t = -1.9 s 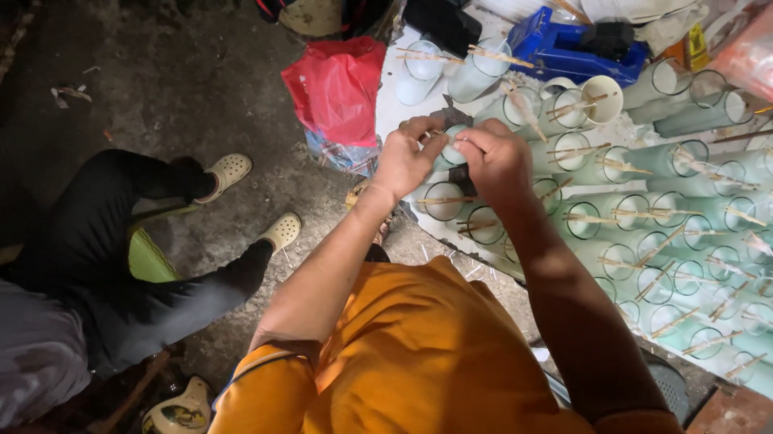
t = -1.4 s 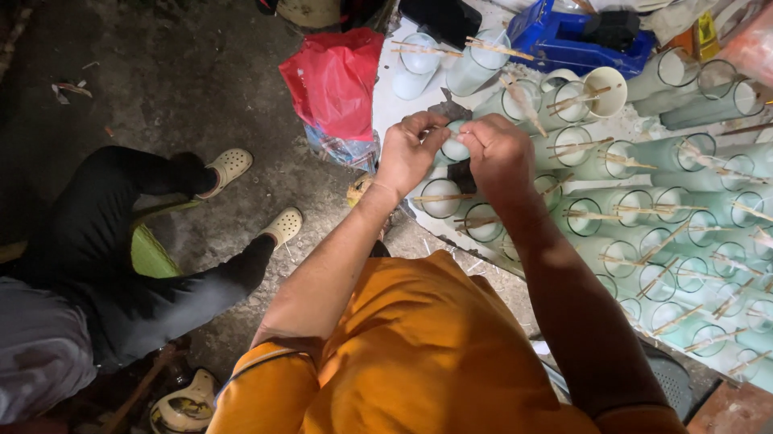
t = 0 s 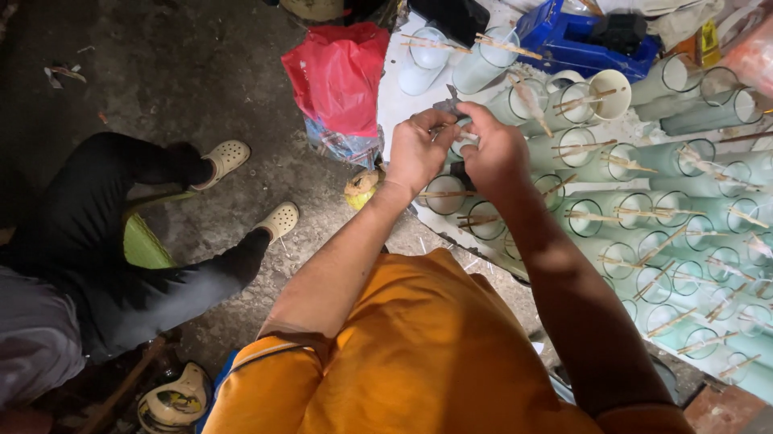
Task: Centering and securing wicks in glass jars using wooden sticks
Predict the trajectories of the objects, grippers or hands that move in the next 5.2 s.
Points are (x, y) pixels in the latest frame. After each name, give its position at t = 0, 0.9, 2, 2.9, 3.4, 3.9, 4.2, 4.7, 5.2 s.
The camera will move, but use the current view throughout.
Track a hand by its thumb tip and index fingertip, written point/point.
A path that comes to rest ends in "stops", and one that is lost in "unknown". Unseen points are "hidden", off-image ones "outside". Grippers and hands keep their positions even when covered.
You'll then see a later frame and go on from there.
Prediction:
glass candle jar with wick sticks: (463, 142) (463, 141) (474, 174) stops
glass candle jar with wick sticks: (426, 54) (426, 54) (426, 54) (424, 56) (419, 56) (422, 65) (423, 66) (425, 67) (417, 70)
left hand: (458, 129)/(457, 122) (461, 130)/(458, 123) (470, 166)/(471, 157) (414, 48)/(413, 40) (407, 54)/(407, 55) (414, 60)/(409, 63) (414, 60)/(410, 60) (417, 59)/(413, 59) (419, 55)/(414, 43)
right hand: (470, 145)/(462, 111) (478, 142)/(463, 109) (482, 161)/(477, 143) (430, 44)/(428, 35) (422, 40)/(424, 50) (420, 49)/(424, 60) (423, 44)/(427, 53) (426, 42)/(417, 43) (428, 70)/(418, 43)

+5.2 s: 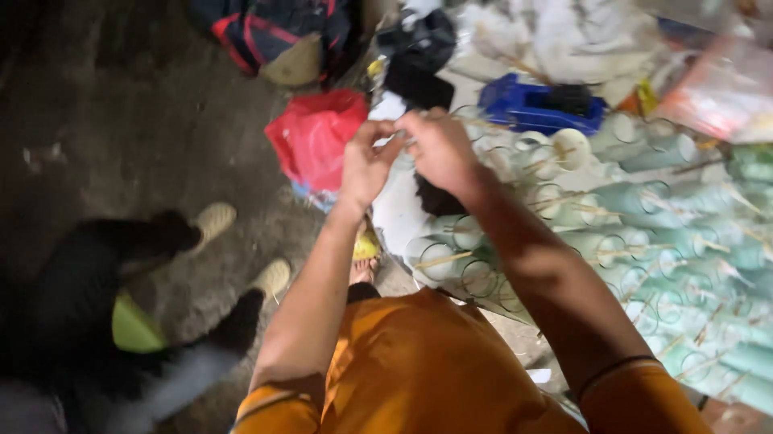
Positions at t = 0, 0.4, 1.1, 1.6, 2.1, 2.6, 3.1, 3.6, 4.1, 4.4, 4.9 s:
glass candle jar with wick sticks: (400, 147) (418, 157) (429, 175) stops
left hand: (402, 138)/(395, 127) (413, 153)/(409, 140) (464, 113)/(449, 118) (466, 114)/(454, 121) (464, 114)/(456, 121) (467, 114)/(457, 121) (476, 118)/(460, 110) (490, 166)/(495, 162) (500, 158)/(498, 160) (501, 155)/(499, 159) (506, 160)/(505, 159)
right hand: (410, 147)/(399, 126) (421, 147)/(413, 128) (473, 117)/(477, 115) (480, 116)/(481, 117) (473, 112)/(472, 111) (467, 131)/(464, 109) (551, 123)/(543, 112) (510, 168)/(511, 157) (516, 157)/(515, 157) (520, 153)/(521, 158) (522, 165)/(518, 163)

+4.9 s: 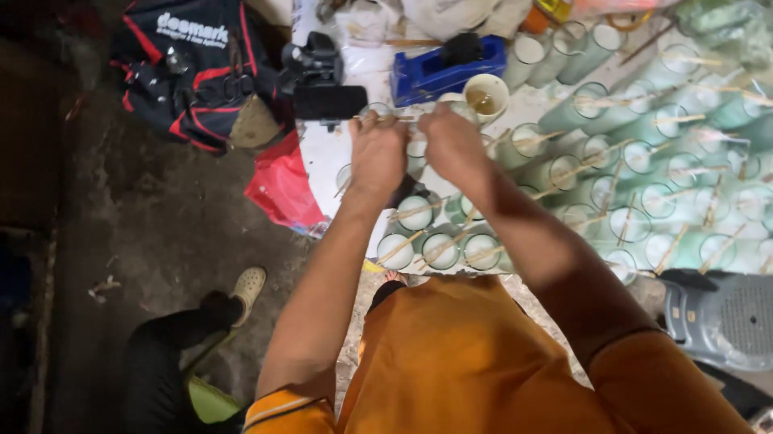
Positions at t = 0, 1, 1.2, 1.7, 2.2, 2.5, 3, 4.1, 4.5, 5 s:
left hand: (407, 139)/(406, 138) (447, 130)/(451, 131) (444, 123)/(448, 123) (446, 121)/(448, 120) (446, 119)/(450, 121) (452, 120)/(446, 123) (477, 133)/(474, 116) (601, 248)/(604, 239) (725, 309)/(728, 305) (692, 270)/(685, 265)
right hand: (431, 135)/(426, 135) (464, 113)/(465, 112) (468, 114)/(476, 114) (470, 107)/(470, 106) (471, 119)/(472, 124) (492, 126)/(491, 123) (765, 203)/(770, 194) (693, 325)/(694, 320) (765, 351)/(765, 343) (722, 259)/(717, 248)

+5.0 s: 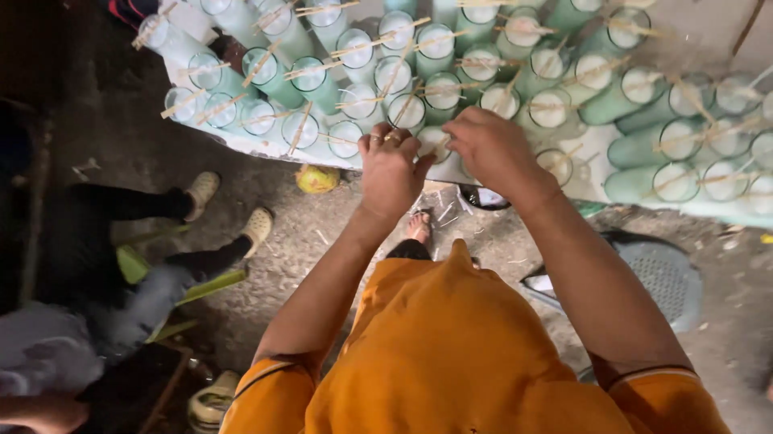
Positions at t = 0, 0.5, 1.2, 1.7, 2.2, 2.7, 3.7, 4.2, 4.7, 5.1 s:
left hand: (433, 158)/(420, 149) (428, 154)/(421, 155) (419, 163)/(421, 157) (425, 153)/(420, 152) (428, 153)/(421, 154) (426, 152)/(421, 155) (412, 164)/(414, 156) (418, 162)/(425, 156) (454, 172)/(451, 164) (563, 227)/(564, 223)
right hand: (448, 143)/(447, 132) (431, 150)/(434, 144) (431, 145)/(421, 143) (434, 145)/(417, 140) (440, 152)/(421, 130) (436, 151)/(417, 133) (426, 154)/(419, 149) (456, 150)/(442, 143) (593, 274)/(592, 256) (653, 290)/(653, 276)

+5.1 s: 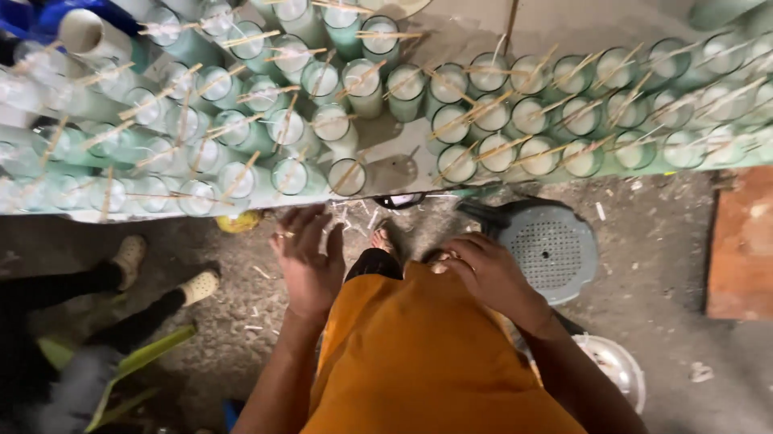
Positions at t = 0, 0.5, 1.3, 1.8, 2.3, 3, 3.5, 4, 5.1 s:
glass candle jar with wick sticks: (347, 177) (347, 177) (353, 171) (459, 160) stops
left hand: (339, 222)/(334, 219) (386, 222)/(384, 220) (373, 184)/(349, 186) (442, 140)/(441, 141) (472, 66)/(478, 63) (471, 64)/(480, 61) (478, 61)/(483, 61) (478, 52)/(485, 52) (432, 58)/(432, 39)
right hand: (445, 260)/(442, 247) (443, 228)/(439, 216) (509, 103)/(511, 90) (510, 50)/(514, 31) (513, 55)/(501, 50) (518, 46)/(507, 51) (501, 60)/(490, 35) (497, 66)/(489, 30) (495, 45)/(501, 45)

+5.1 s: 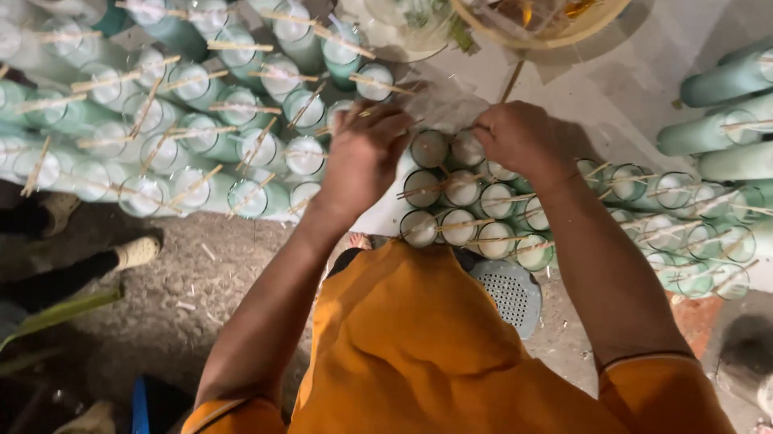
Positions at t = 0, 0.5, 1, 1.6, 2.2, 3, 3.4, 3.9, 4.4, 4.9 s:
glass candle jar with wick sticks: (467, 147) (495, 87) stops
glass candle jar with wick sticks: (429, 148) (429, 148) (428, 150) (448, 131) (454, 127) stops
left hand: (410, 143)/(414, 128) (361, 205)/(360, 197) (382, 183)/(380, 179) (398, 160)/(400, 158) (436, 148)/(441, 129) (448, 137)/(447, 118) (445, 140)/(442, 128) (444, 137)/(442, 129) (435, 146)/(445, 129) (439, 140)/(448, 126)
right hand: (476, 132)/(482, 132) (517, 71)/(531, 81) (439, 144)/(454, 149) (457, 132)/(460, 115) (454, 120)/(459, 120) (467, 119)/(471, 124) (471, 120)/(468, 121) (468, 113)/(470, 96) (459, 129)/(446, 104) (462, 129)/(451, 99)

